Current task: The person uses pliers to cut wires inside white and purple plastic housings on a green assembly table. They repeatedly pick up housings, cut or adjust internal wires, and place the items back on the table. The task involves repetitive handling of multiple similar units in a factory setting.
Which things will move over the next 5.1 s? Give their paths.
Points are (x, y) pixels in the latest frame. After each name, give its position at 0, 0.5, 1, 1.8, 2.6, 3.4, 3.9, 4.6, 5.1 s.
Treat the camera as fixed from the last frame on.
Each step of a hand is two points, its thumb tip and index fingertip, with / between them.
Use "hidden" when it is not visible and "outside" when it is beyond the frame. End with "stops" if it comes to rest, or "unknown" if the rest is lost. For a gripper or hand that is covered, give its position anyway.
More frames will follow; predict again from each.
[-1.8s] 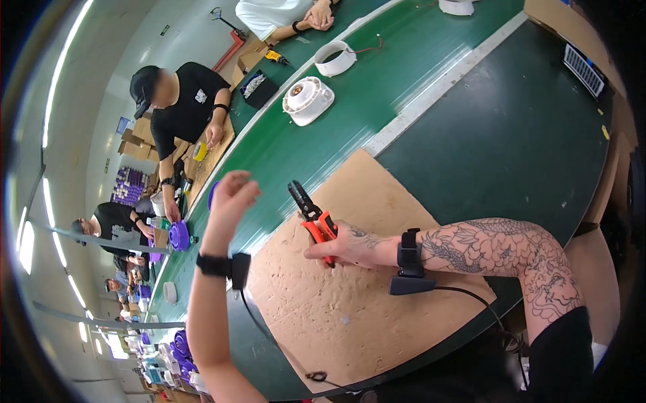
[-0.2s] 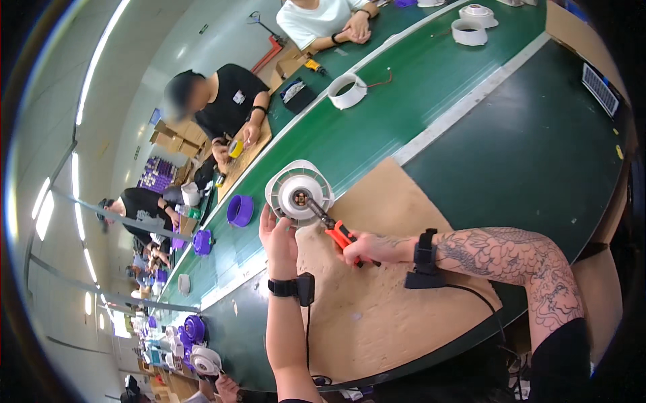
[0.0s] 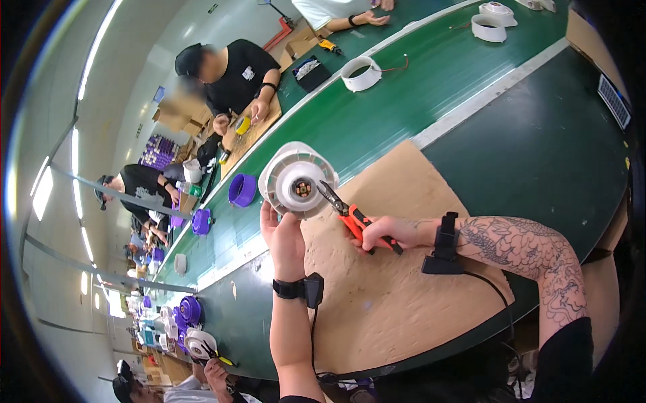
orange-handled pliers: (348, 213) (351, 223) (349, 224) (353, 216) (354, 215) (363, 212) (360, 206) (356, 214) (363, 219)
white plastic housing: (299, 181) (283, 179) (290, 181) (296, 187) (295, 223) (305, 213) (297, 196) (242, 210) (255, 203)
small motor stator with wire: (303, 188) (305, 192) (314, 201) (317, 197) (319, 219) (332, 211) (324, 200) (297, 204) (309, 211)
left hand: (297, 211)/(277, 190) (289, 215)/(256, 188) (291, 219)/(257, 193) (287, 205)/(272, 185) (286, 199)/(286, 199) (310, 206)/(283, 197) (304, 204)/(262, 196) (228, 215)/(230, 211) (292, 201)/(289, 198)
right hand: (363, 245)/(353, 238) (362, 252)/(353, 246) (359, 254)/(354, 245) (359, 240)/(361, 245) (389, 228)/(372, 197) (385, 239)/(391, 220) (374, 221)/(379, 214) (380, 233)/(362, 238) (392, 226)/(369, 248)

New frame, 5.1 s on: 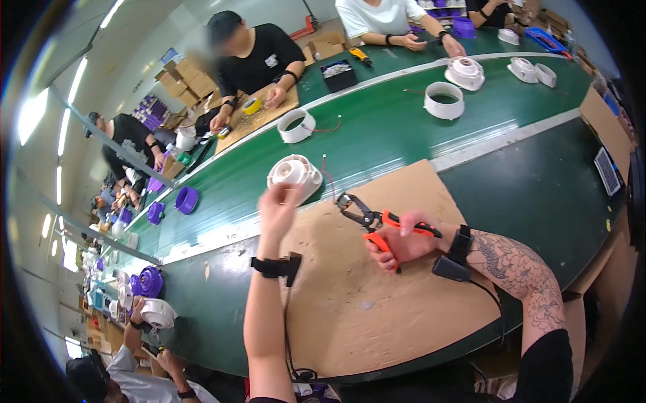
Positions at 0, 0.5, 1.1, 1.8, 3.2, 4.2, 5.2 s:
orange-handled pliers: (378, 223) (369, 216) (371, 217) (368, 218) (381, 235) (389, 243) (379, 244)
white plastic housing: (464, 73) (464, 73) (464, 73) (464, 73) (464, 73) (424, 90) (427, 144)
small motor stator with wire: (343, 200) (335, 196) (310, 182) (273, 155) (214, 184) stops
small motor stator with wire: hidden hidden hidden (426, 71) (426, 71) (378, 84) (342, 128)
left hand: (297, 191)/(293, 188) (346, 203)/(348, 190) (324, 184)/(311, 176) (303, 159)/(285, 151) (360, 185)/(358, 183) (396, 111)/(386, 97) (349, 139)/(349, 114)
right hand: (405, 233)/(376, 252) (390, 218)/(370, 245) (383, 219)/(368, 246) (375, 222)/(370, 247) (391, 241)/(371, 253) (386, 234)/(378, 247) (369, 230)/(360, 240)

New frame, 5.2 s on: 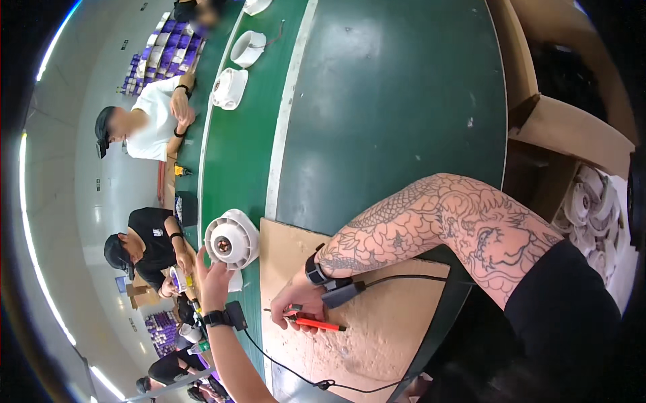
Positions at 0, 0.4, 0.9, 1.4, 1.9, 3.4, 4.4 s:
orange-handled pliers: (300, 317) (300, 320) (289, 332) (306, 343) (327, 314) (259, 337) (268, 323)
white plastic housing: (231, 240) (230, 320) (259, 310) (260, 316) (258, 314) (253, 350) (243, 365)
small motor stator with wire: (222, 245) (226, 331) (253, 327) (254, 339) (250, 345) (244, 396) outside
left hand: (223, 263)/(207, 246) (243, 341)/(240, 332) (272, 342)/(258, 334) (268, 342)/(257, 335) (264, 341)/(254, 332) (274, 350)/(252, 343) (260, 349)/(242, 353)
right hand: (279, 325)/(288, 329) (285, 323)/(297, 330) (296, 336)/(299, 337) (320, 352)/(316, 331) (348, 325)/(331, 325) (269, 327)/(245, 329) (286, 329)/(285, 313)

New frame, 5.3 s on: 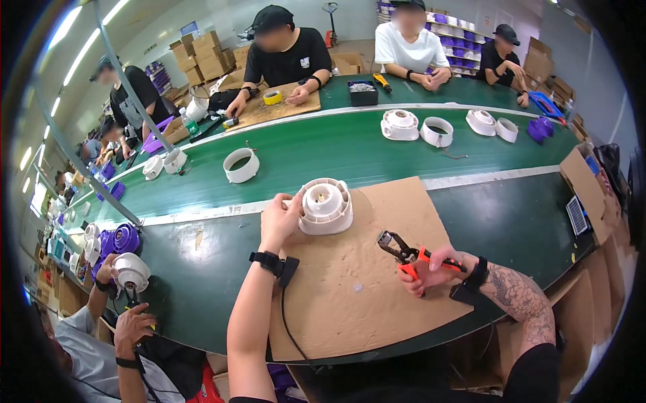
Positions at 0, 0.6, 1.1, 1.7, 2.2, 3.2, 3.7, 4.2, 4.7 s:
orange-handled pliers: (412, 257) (413, 249) (413, 248) (415, 250) (409, 251) (422, 245) (445, 200) (437, 206) (423, 218)
white plastic housing: (325, 207) (371, 189) (250, 137) stops
white plastic housing: (400, 125) (400, 125) (400, 125) (404, 126) (382, 146) (374, 157) (446, 162) (464, 171) (400, 174)
small motor stator with wire: (385, 239) (420, 204) (319, 152) (234, 154) stops
small motor stator with wire: hidden (408, 115) (408, 115) (404, 115) (381, 133) (389, 160) (463, 163) (485, 175) hidden
left hand: (298, 194)/(289, 204) (362, 227)/(353, 229) (294, 164)/(281, 160) (373, 145)/(369, 129) (340, 148)/(337, 149) (362, 174)/(337, 155) (383, 187)/(371, 164) (392, 201)/(378, 174) (386, 209)/(374, 173)
right hand: (435, 269)/(413, 279) (434, 259)/(411, 276) (432, 262)/(410, 277) (424, 261)/(415, 277) (419, 259)/(410, 274) (444, 252)/(419, 272) (448, 220)/(459, 194) (446, 225)/(454, 203) (427, 236)/(425, 220)

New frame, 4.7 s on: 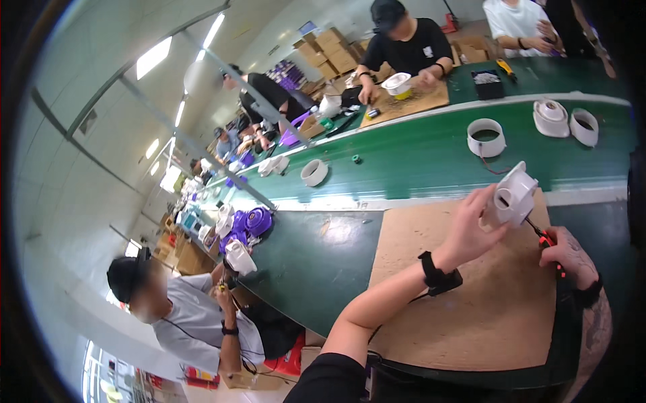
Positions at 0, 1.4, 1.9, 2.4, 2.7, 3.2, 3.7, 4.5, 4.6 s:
orange-handled pliers: (543, 239) (541, 234) (534, 228) (525, 243) (531, 246) (523, 258) stops
white plastic housing: (514, 196) (508, 195) (482, 182) (422, 174) (365, 174) stops
small motor stator with wire: hidden hidden (526, 199) (528, 199) (538, 202) (527, 218) (425, 167) hidden hidden
left hand: (505, 227)/(497, 184) (514, 227)/(492, 190) (478, 206)/(454, 184) (379, 168)/(399, 175) (380, 162)/(437, 153) (499, 233)/(507, 210) (428, 171)/(417, 162) (467, 258)/(473, 233) (468, 268)/(475, 242)
right hand: (542, 262)/(546, 240) (542, 255)/(549, 238) (535, 252)/(543, 238) (530, 265)/(516, 261) (542, 270)/(518, 268) (536, 279)/(507, 277) (536, 270)/(513, 282) (539, 273)/(509, 283) (541, 273)/(511, 284)

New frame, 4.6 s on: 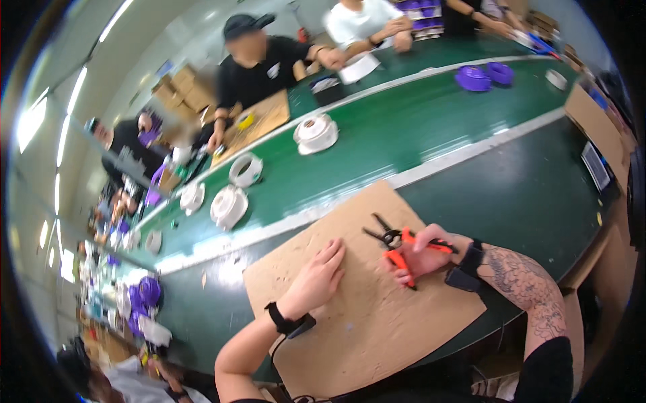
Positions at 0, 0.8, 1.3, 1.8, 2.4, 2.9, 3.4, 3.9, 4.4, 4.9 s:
orange-handled pliers: (396, 241) (398, 230) (399, 232) (397, 234) (398, 232) (401, 231) (395, 221) (385, 224) (389, 230) (389, 241)
white plastic housing: (315, 133) (315, 133) (315, 133) (282, 151) (317, 159) (330, 169) (334, 200) (332, 219) (338, 218) (337, 219)
left hand: (343, 270)/(341, 244) (339, 244)/(336, 219) (309, 200)/(300, 185) (275, 157)/(273, 163) (299, 161)/(299, 156) (312, 169)/(305, 150) (314, 211)/(301, 188) (320, 211)/(305, 193) (346, 219)/(319, 195) (344, 227)/(317, 199)
right hand: (418, 250)/(390, 270) (422, 234)/(393, 254) (426, 240)/(395, 259) (421, 243)/(392, 261) (419, 241)/(391, 260) (416, 242)/(392, 259) (409, 242)/(412, 212) (406, 241)/(403, 212) (409, 248)/(407, 223) (399, 264)/(403, 247)

